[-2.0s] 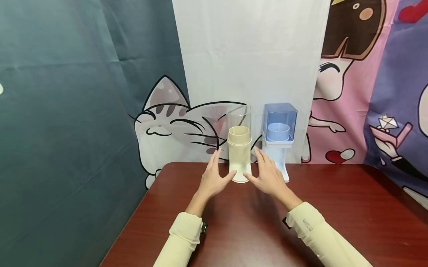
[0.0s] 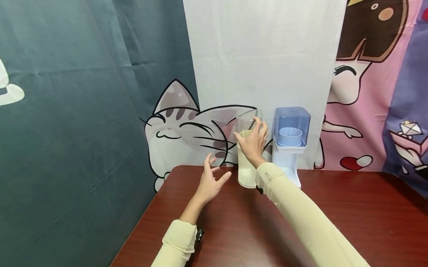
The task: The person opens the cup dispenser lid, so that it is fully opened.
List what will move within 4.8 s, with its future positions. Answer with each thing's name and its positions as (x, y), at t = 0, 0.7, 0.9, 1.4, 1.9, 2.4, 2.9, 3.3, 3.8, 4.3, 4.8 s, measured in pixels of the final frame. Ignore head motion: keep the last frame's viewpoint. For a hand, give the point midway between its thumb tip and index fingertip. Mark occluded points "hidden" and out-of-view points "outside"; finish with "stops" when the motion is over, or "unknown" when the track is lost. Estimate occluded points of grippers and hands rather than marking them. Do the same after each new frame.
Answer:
cream cup dispenser base: (246, 160) (247, 161) (247, 161) (246, 160) (245, 160) (245, 167) (250, 179) (252, 189) (260, 202) (265, 210) (266, 210)
clear plastic dispenser lid: (249, 125) (248, 127) (249, 127) (248, 126) (248, 128) (248, 133) (254, 142) (258, 153) (267, 162) (272, 169) (273, 170)
left hand: (220, 162) (220, 163) (221, 163) (221, 165) (220, 165) (222, 166) (228, 170) (232, 175) (242, 184) (252, 193) (254, 194)
right hand: (244, 124) (246, 124) (247, 125) (247, 123) (252, 123) (254, 130) (263, 141) (268, 150) (278, 161) (284, 166) (292, 171)

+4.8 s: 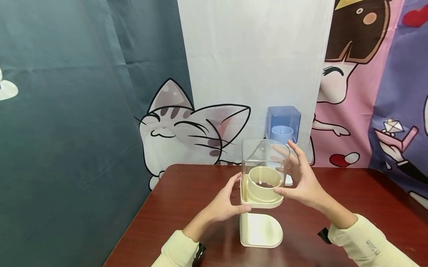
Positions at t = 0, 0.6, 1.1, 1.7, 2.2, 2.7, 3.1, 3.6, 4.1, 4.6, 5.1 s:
right hand: (282, 166) (276, 167) (273, 167) (272, 165) (274, 169) (275, 169) (275, 166) (276, 167) (276, 166) stops

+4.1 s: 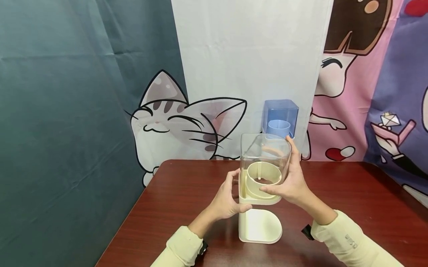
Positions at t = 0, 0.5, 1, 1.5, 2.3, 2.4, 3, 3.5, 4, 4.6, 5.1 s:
clear plastic dispenser lid: (265, 161) (265, 161) (265, 161) (266, 160) (268, 160) (268, 160) (267, 160) (265, 159) (270, 156) (296, 150) (314, 154)
right hand: (273, 163) (273, 161) (273, 160) (274, 156) (276, 155) (277, 154) (274, 161) (272, 157) (279, 157) (309, 142) (331, 144)

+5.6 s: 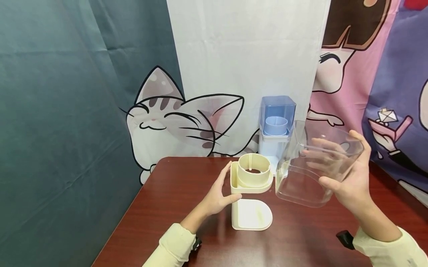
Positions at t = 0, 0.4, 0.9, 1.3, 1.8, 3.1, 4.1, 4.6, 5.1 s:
cream cup dispenser base: (249, 191) (243, 189) (243, 189) (241, 188) (242, 185) (240, 173) (234, 156) (233, 151) (232, 148)
clear plastic dispenser lid: (316, 163) (311, 175) (298, 184) (293, 187) (290, 192) (270, 204) (255, 198) (252, 194) (246, 189)
left hand: (236, 178) (229, 176) (225, 172) (222, 170) (230, 170) (232, 159) (227, 142) (224, 136) (223, 134)
right hand: (332, 157) (325, 166) (308, 175) (304, 178) (300, 183) (278, 196) (263, 192) (259, 188) (252, 184)

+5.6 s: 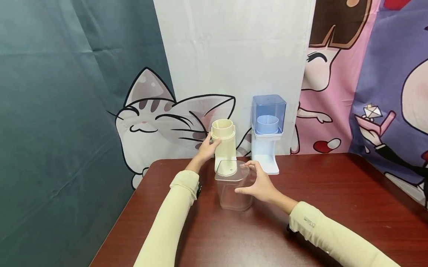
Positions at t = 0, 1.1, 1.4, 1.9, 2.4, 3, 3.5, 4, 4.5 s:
clear plastic dispenser lid: (234, 185) (225, 175) stops
left hand: (215, 134) (215, 139) (223, 145) (233, 151) (236, 156) (234, 158) stops
right hand: (240, 178) (234, 167) (235, 167) (260, 141) (273, 122) (269, 110) (267, 110) (268, 110) (271, 112)

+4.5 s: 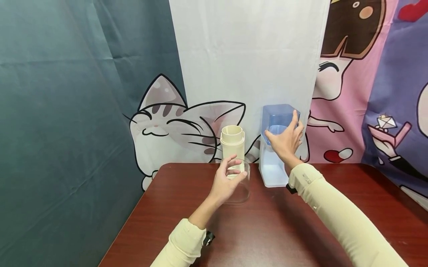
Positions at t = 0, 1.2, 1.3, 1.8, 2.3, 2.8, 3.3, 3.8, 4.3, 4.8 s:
blue and white cup dispenser: (278, 145) (283, 165) (283, 167) (285, 182) (281, 198) (280, 206) stops
left hand: (241, 164) (246, 171) (247, 172) (248, 177) (254, 185) (258, 197) (258, 201) stops
right hand: (281, 120) (292, 137) (294, 139) (301, 154) (305, 170) (303, 175) (303, 174) (299, 178) stops

